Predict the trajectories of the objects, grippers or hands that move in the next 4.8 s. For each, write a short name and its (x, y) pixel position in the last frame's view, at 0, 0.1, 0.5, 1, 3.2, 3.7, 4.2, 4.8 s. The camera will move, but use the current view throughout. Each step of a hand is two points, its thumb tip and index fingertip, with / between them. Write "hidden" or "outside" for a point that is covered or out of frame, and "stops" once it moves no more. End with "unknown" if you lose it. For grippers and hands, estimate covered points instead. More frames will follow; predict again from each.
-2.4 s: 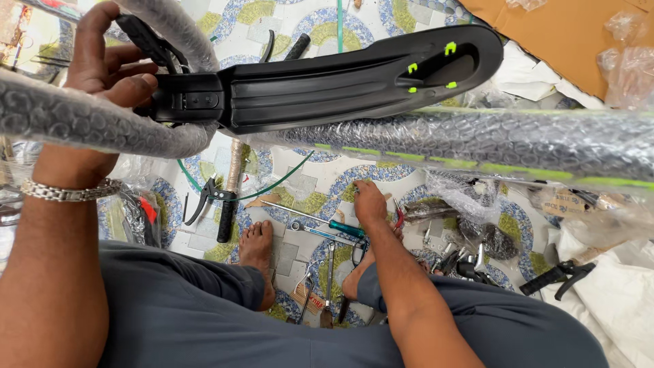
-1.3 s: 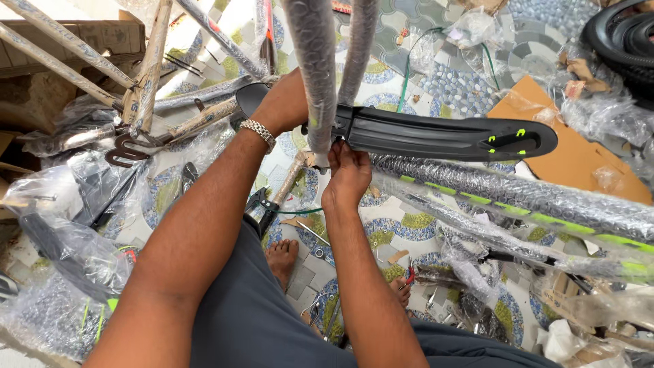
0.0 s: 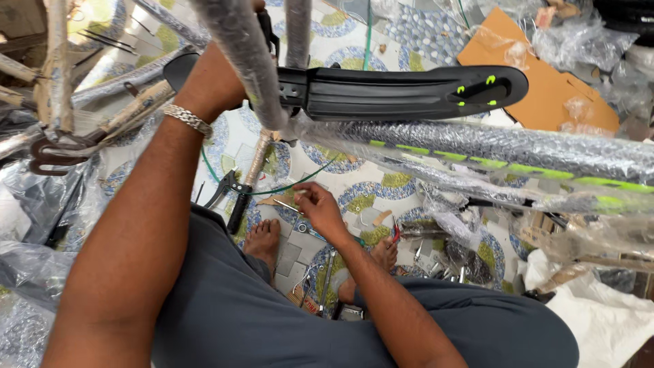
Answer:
left hand: (274, 67)/(264, 64) (268, 63)/(260, 57) (253, 53)/(247, 26) (252, 44)/(255, 43) unknown
right hand: (300, 196)/(298, 190) (310, 225)/(311, 219) (356, 211)/(359, 204) (349, 208)/(354, 206) (357, 208)/(357, 204) (358, 213)/(357, 208) (355, 215)/(359, 209) (349, 207)/(353, 203)

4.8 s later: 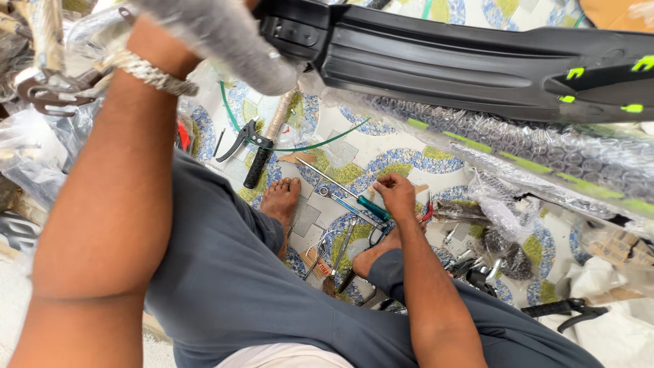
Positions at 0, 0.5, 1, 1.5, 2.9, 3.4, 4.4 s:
black mudguard with green marks: (434, 63) (436, 24) outside outside outside outside outside
left hand: (253, 14)/(239, 17) outside outside outside outside outside outside
right hand: (374, 184)/(379, 179) (325, 69)/(329, 65) (331, 44)/(337, 40) (336, 34)/(341, 24) (319, 30)/(327, 27) (319, 35)/(325, 39) (318, 37)/(315, 43)

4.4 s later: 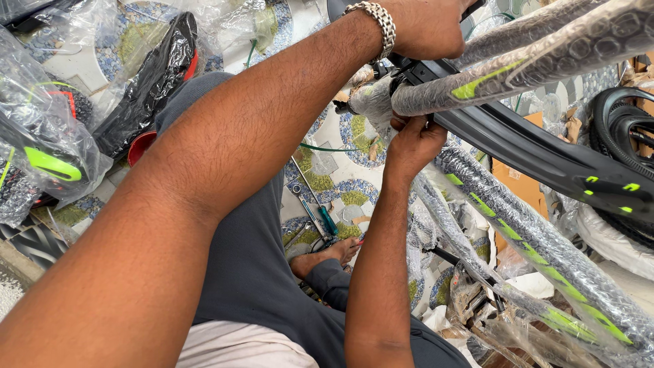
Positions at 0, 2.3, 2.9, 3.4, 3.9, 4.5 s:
black mudguard with green marks: (511, 141) hidden hidden (483, 162) (481, 141) (485, 130)
silver wrench: (296, 235) (296, 235) (296, 235) (296, 235) (331, 226) (401, 128)
black brake caliper: (470, 10) hidden hidden hidden hidden (439, 1)
right hand: (423, 107)/(412, 106) (428, 99)/(412, 100) (331, 202)/(331, 205) (291, 246)/(289, 242) (335, 245)/(330, 234) (378, 145)/(408, 123)

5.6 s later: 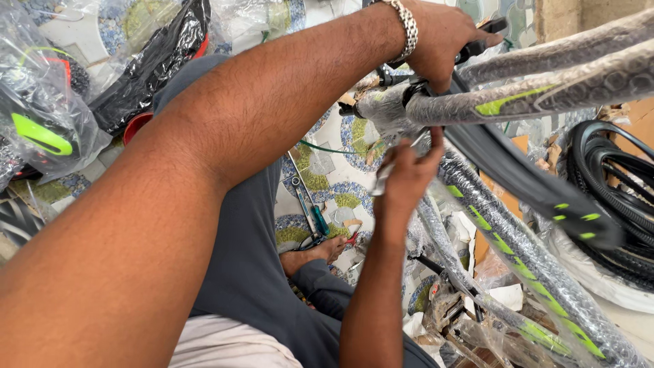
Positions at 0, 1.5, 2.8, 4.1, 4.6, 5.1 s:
black mudguard with green marks: (496, 158) (510, 163) (502, 165) (518, 155) (494, 168) (503, 174)
silver wrench: (399, 164) (419, 173) (408, 171) (415, 185) (396, 166) (396, 174)
black brake caliper: (472, 46) (479, 43) (473, 44) (470, 36) (478, 32) (480, 41)
left hand: (428, 79)/(493, 31) (434, 79)/(502, 25) (430, 78)/(493, 28) (436, 81)/(499, 15) (431, 75)/(462, 39) (433, 79)/(448, 55)
right hand: (405, 143)/(436, 125) (409, 164)/(453, 141) (408, 154)/(437, 132) (410, 161)/(450, 135) (389, 149)/(429, 132) (394, 161)/(437, 138)

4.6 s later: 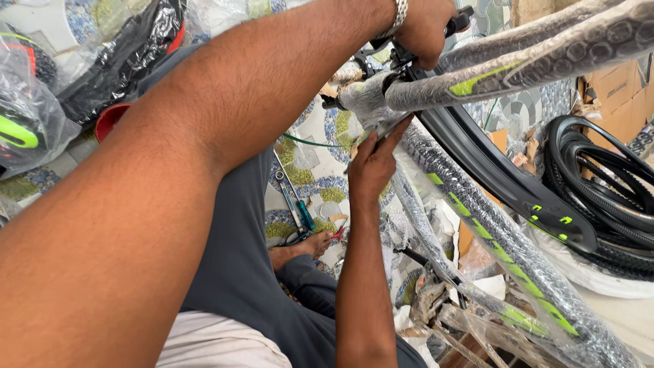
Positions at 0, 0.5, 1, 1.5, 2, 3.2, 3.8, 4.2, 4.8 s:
black mudguard with green marks: (472, 153) (480, 158) (488, 142) (492, 146) (487, 141) (482, 153) (482, 142) (479, 152) (489, 146)
silver wrench: (380, 140) (381, 150) (407, 158) (382, 144) (402, 153) (372, 143) (396, 157) (382, 146) (407, 158)
black brake caliper: (455, 25) (456, 32) (441, 34) (449, 24) (440, 25) (449, 27) (446, 28) (441, 38) (437, 38)
left hand: (412, 64)/(441, 32) (414, 68)/(428, 46) (408, 80)/(467, 24) (410, 64)/(415, 47) (407, 67)/(461, 12) (403, 66)/(414, 44) (405, 73)/(455, 30) (392, 88)/(417, 66) (392, 82)/(416, 63)
right hand: (374, 135)/(412, 118) (378, 147)/(419, 123) (402, 138)/(411, 120) (374, 140)/(414, 119) (405, 134)/(421, 118) (366, 135)/(408, 118) (396, 143)/(424, 123) (376, 140)/(419, 123) (402, 140)/(420, 120)

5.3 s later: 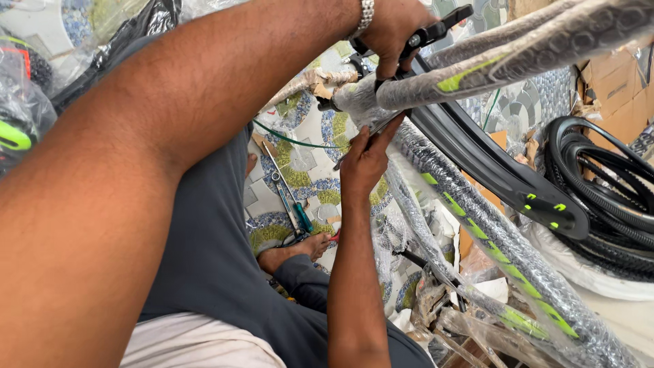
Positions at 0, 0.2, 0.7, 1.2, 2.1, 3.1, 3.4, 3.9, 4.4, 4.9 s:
black mudguard with green marks: (465, 148) (482, 128) (489, 156) (459, 162) (471, 160) (468, 165) (463, 165) (466, 154) (478, 146) (461, 152)
silver wrench: (370, 139) (391, 151) (399, 138) (375, 172) (367, 158) (373, 158) (372, 138) (375, 132) (389, 147) (369, 136)
black brake caliper: (421, 38) (414, 29) (405, 42) (380, 46) (390, 38) (421, 45) (424, 44) (424, 30) (419, 30) (419, 35)
left hand: (378, 82)/(416, 53) (377, 81)/(423, 44) (376, 83)/(397, 64) (366, 82)/(378, 48) (367, 90)/(400, 40) (378, 83)/(404, 67) (379, 85)/(404, 71) (381, 78)/(404, 62) stops
right hand: (364, 130)/(405, 114) (388, 135)/(399, 114) (381, 144)/(421, 127) (393, 155)/(419, 136) (380, 140)/(396, 119) (373, 145)/(412, 126) (366, 130)/(408, 115) (366, 134)/(408, 114) (386, 132)/(409, 113) (362, 131)/(403, 109)

